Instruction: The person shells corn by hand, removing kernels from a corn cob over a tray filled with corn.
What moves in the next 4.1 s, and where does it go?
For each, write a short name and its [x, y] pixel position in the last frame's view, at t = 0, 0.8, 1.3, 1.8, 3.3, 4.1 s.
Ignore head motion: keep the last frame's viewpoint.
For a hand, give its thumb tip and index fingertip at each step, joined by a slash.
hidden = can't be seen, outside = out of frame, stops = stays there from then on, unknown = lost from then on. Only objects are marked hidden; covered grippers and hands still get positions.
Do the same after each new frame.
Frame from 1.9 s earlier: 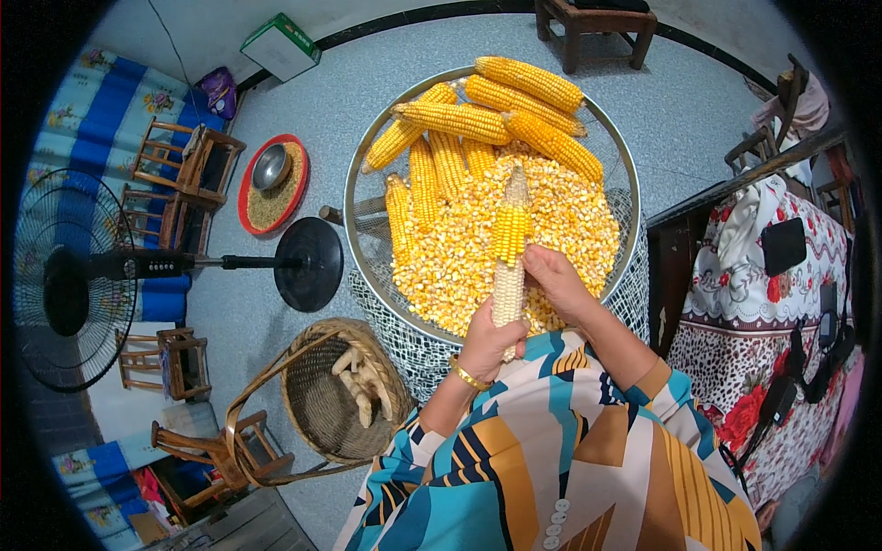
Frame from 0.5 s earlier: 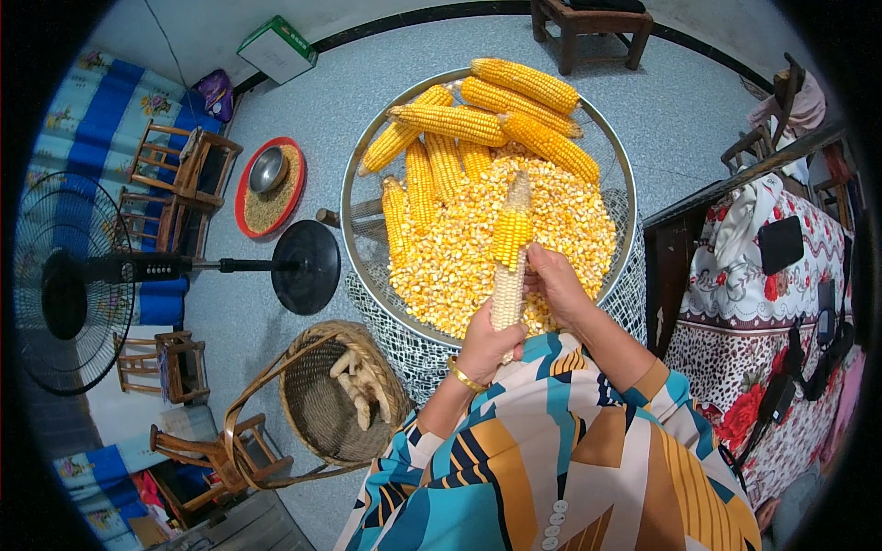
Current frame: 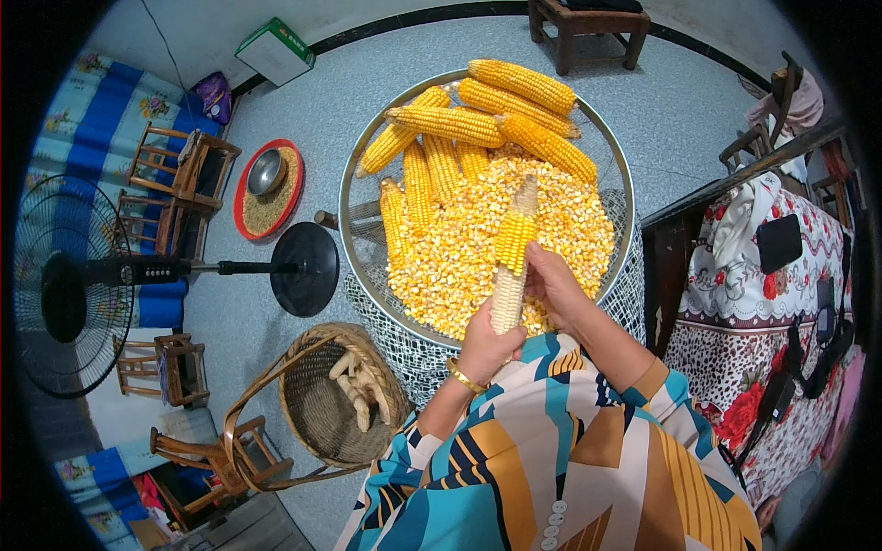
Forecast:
left hand: [525, 327]/[520, 305] [522, 327]/[517, 303] [522, 316]/[509, 291] [521, 323]/[510, 297] [521, 329]/[521, 301] [522, 329]/[519, 301]
right hand: [531, 239]/[511, 260] [523, 247]/[505, 254] [499, 270]/[496, 278] [509, 270]/[499, 280] [524, 252]/[508, 283] [527, 246]/[510, 273]

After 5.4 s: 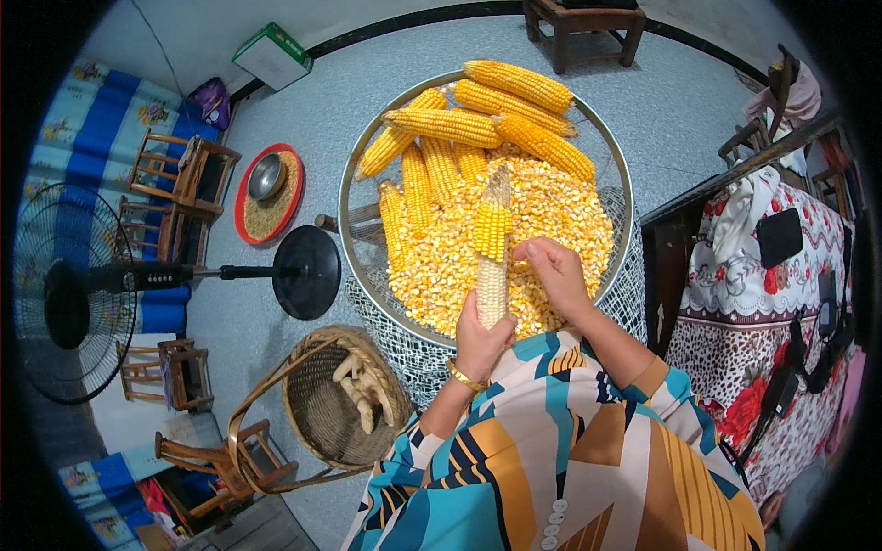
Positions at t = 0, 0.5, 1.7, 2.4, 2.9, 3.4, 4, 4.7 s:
partly shelled corn cob: [491, 259] [517, 270] [521, 273] [506, 269] stops
left hand: [512, 317]/[501, 297] [517, 324]/[503, 299] [509, 341]/[526, 325] [518, 326]/[512, 304] stops
right hand: [522, 253]/[518, 256] [509, 274]/[504, 278] [525, 271]/[502, 275] [516, 257]/[514, 279] [516, 265]/[515, 286] [517, 265]/[514, 289] [528, 255]/[515, 284] [527, 252]/[517, 285]

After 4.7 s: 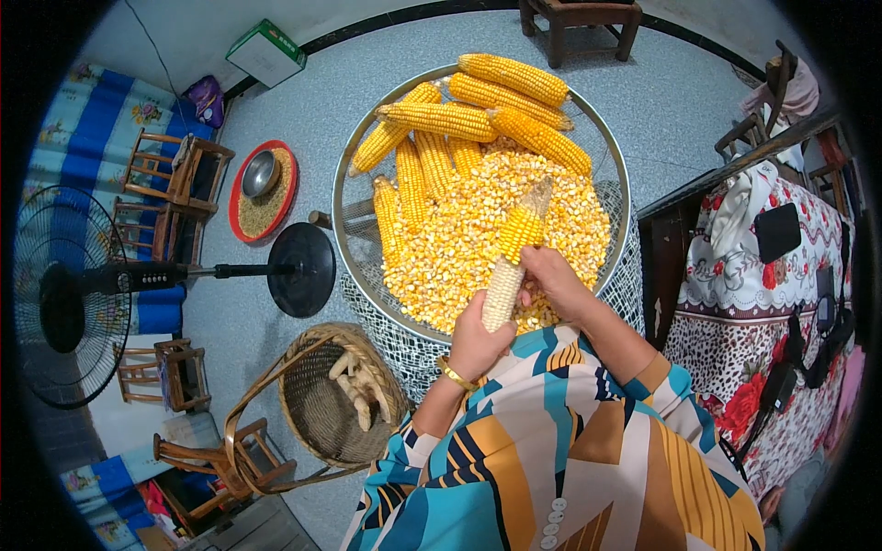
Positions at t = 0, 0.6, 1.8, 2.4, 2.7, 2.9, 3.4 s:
right hand: [524, 246]/[514, 279] [525, 244]/[513, 276] [524, 243]/[507, 259] [509, 260]/[506, 273] [514, 253]/[510, 275] [517, 252]/[515, 277] [525, 243]/[514, 274]

